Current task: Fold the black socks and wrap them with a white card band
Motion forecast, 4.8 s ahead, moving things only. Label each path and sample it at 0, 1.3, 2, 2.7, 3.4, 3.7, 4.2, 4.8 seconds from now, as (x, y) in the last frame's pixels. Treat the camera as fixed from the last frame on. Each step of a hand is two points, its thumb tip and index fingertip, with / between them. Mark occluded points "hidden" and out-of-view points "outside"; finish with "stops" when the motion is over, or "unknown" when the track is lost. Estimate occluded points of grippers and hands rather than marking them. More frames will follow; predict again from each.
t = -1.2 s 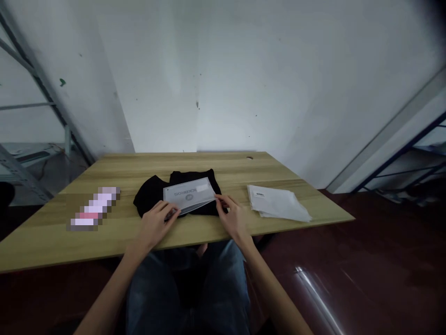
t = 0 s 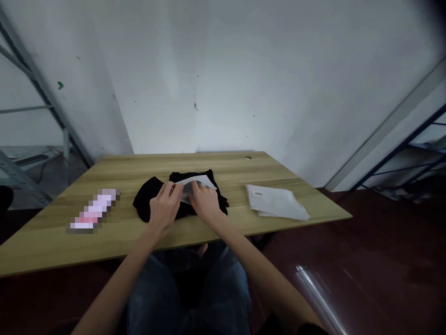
translucent white printed pouch: (194, 185) (179, 177) (181, 176) (183, 177) (181, 172) stops
black socks: (198, 194) (198, 193) (198, 192) (200, 194) (195, 190) (195, 187) (194, 186) (191, 187)
right hand: (190, 194)/(192, 186) (199, 186)/(202, 180) (198, 184)/(201, 179) (205, 188)/(201, 180) (197, 183)/(197, 176) (199, 181)/(198, 173) (198, 179)/(199, 172) (194, 179)/(199, 174)

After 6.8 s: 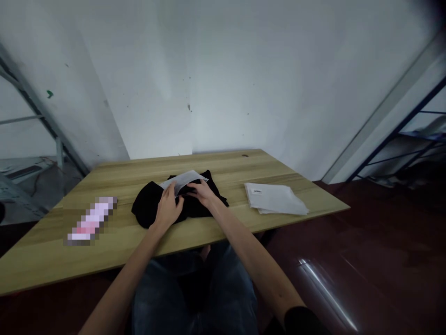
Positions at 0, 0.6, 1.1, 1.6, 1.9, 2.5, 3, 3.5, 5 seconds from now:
translucent white printed pouch: (184, 181) (184, 181) (185, 182) (189, 186) (189, 187) (188, 188) stops
left hand: (180, 196)/(178, 182) (177, 196)/(181, 185) (179, 193)/(183, 185) (181, 196)/(186, 189) (182, 197)/(187, 191) (179, 201)/(182, 188) (168, 201)/(172, 199) (167, 201)/(171, 195) (162, 203)/(168, 202)
right hand: (187, 185)/(192, 177) (181, 184)/(183, 181) (187, 183)/(186, 180) (194, 198)/(194, 188) (202, 198)/(200, 188) (205, 191)/(200, 190) (174, 204)/(172, 198) (172, 201)/(171, 199) (215, 199)/(216, 200)

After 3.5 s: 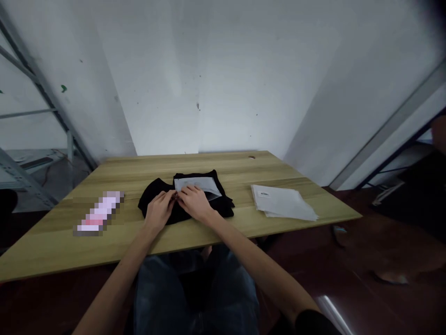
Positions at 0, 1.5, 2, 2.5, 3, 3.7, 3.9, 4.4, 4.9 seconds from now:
left hand: (173, 198)/(178, 193) (168, 200)/(174, 199) (177, 182)/(172, 189) (178, 180)/(178, 181) (176, 182)/(174, 184) (194, 189)/(195, 181) (195, 188)/(193, 180) (195, 181)/(193, 174) (190, 206)/(188, 191)
right hand: (179, 199)/(178, 197) (221, 199)/(222, 200) (213, 184)/(216, 189) (216, 177)/(215, 184) (217, 181)/(218, 182) (197, 188)/(199, 180) (198, 188)/(199, 180) (198, 181)/(199, 174) (201, 205)/(201, 192)

